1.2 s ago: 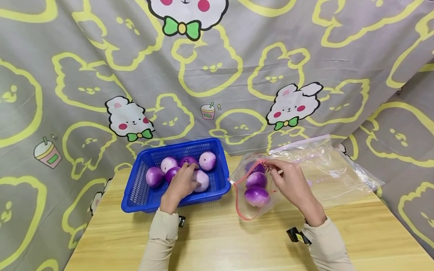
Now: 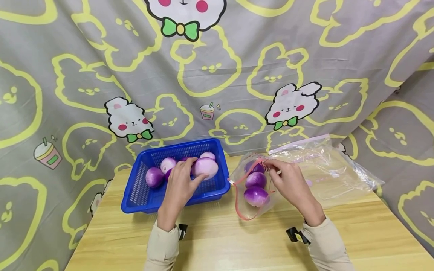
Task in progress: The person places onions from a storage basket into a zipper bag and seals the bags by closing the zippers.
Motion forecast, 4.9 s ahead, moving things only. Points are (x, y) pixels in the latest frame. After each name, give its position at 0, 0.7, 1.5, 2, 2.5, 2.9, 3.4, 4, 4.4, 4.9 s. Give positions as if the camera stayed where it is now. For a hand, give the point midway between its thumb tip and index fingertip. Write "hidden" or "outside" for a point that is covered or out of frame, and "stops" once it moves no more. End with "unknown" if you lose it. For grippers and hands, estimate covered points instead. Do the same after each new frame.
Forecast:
clear zipper bag with red seal: (253, 187) (252, 187) (256, 190) (252, 186) (252, 183) (258, 178) (258, 181) stops
pale purple onion: (205, 168) (258, 186) (249, 175) (245, 174) (246, 171) (241, 168) (242, 170) stops
left hand: (202, 168) (253, 186) (251, 176) (244, 182) (240, 181) (232, 172) (229, 181) (218, 181) (206, 177) (191, 177)
right hand: (268, 166) (267, 165) (265, 167) (271, 162) (268, 159) (282, 164) (281, 163) (278, 162) stops

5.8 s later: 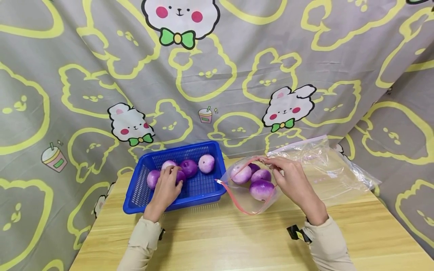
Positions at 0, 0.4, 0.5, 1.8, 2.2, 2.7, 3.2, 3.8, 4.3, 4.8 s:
purple and white onion: (178, 178) (182, 182) (182, 182) (194, 173) (198, 169) (224, 180) (244, 188) (239, 185) (238, 181) (237, 179)
left hand: (181, 176) (182, 178) (182, 178) (193, 172) (199, 171) (225, 182) (244, 190) (237, 189) (236, 190) (248, 196)

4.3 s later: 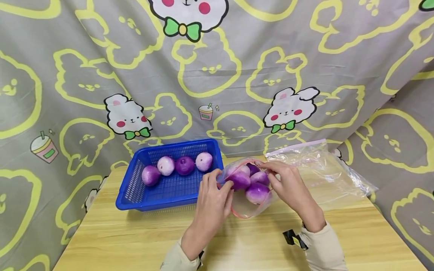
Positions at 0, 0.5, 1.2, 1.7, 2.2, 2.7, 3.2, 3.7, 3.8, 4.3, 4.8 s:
left hand: (235, 190) (247, 196) (248, 201) (248, 200) (233, 189) (214, 180) (189, 184) (170, 181) (167, 180) (159, 174) (154, 174)

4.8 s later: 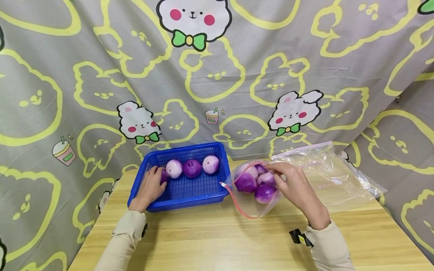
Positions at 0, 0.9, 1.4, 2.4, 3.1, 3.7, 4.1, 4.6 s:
dark purple onion: (161, 176) (161, 182) (166, 181) (185, 176) (217, 182) (255, 187) (261, 179) (262, 173)
left hand: (163, 176) (163, 184) (168, 179) (187, 176) (216, 189) (255, 192) (263, 183) (266, 182)

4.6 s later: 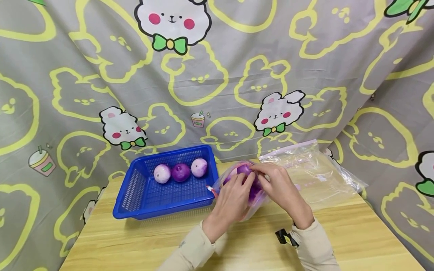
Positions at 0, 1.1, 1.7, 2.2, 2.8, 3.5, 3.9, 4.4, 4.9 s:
clear zipper bag with red seal: (248, 192) (247, 192) (250, 191) (246, 192) (244, 185) (253, 200) (264, 214) (253, 209) (238, 214)
purple and white onion: hidden (238, 189) (237, 187) (234, 187) (234, 183) (230, 208) (235, 221) (227, 220) (207, 211)
dark purple onion: (245, 174) (252, 174) (252, 175) (250, 178) (249, 173) (247, 200) (252, 212) (245, 212) (222, 213)
left hand: (252, 183) (219, 194) (220, 191) (213, 186) (209, 178) (212, 188) (196, 193) (211, 187) (195, 190)
right hand: (255, 172) (261, 168) (269, 176) (276, 204) (276, 192) (294, 198) (304, 203) (292, 198) (284, 219)

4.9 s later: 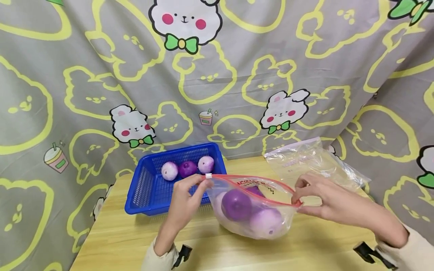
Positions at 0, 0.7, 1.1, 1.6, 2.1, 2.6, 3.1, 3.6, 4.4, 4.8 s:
clear zipper bag with red seal: (252, 206) (237, 205) (228, 210) (225, 210) (223, 209) (218, 213) (225, 217) (225, 222) (248, 196) (246, 203)
purple and white onion: (222, 203) (209, 207) (199, 212) (197, 212) (197, 211) (197, 217) (197, 222) (198, 228) (224, 208) (222, 213)
dark purple onion: (237, 205) (222, 203) (216, 209) (213, 209) (212, 207) (212, 213) (212, 220) (213, 226) (240, 201) (241, 206)
left hand: (210, 184) (189, 184) (189, 185) (187, 185) (182, 177) (240, 211) (226, 195) (197, 203) (206, 186) (214, 187)
right hand: (296, 210) (285, 195) (274, 207) (269, 207) (269, 201) (258, 205) (256, 211) (273, 212) (303, 164) (286, 163)

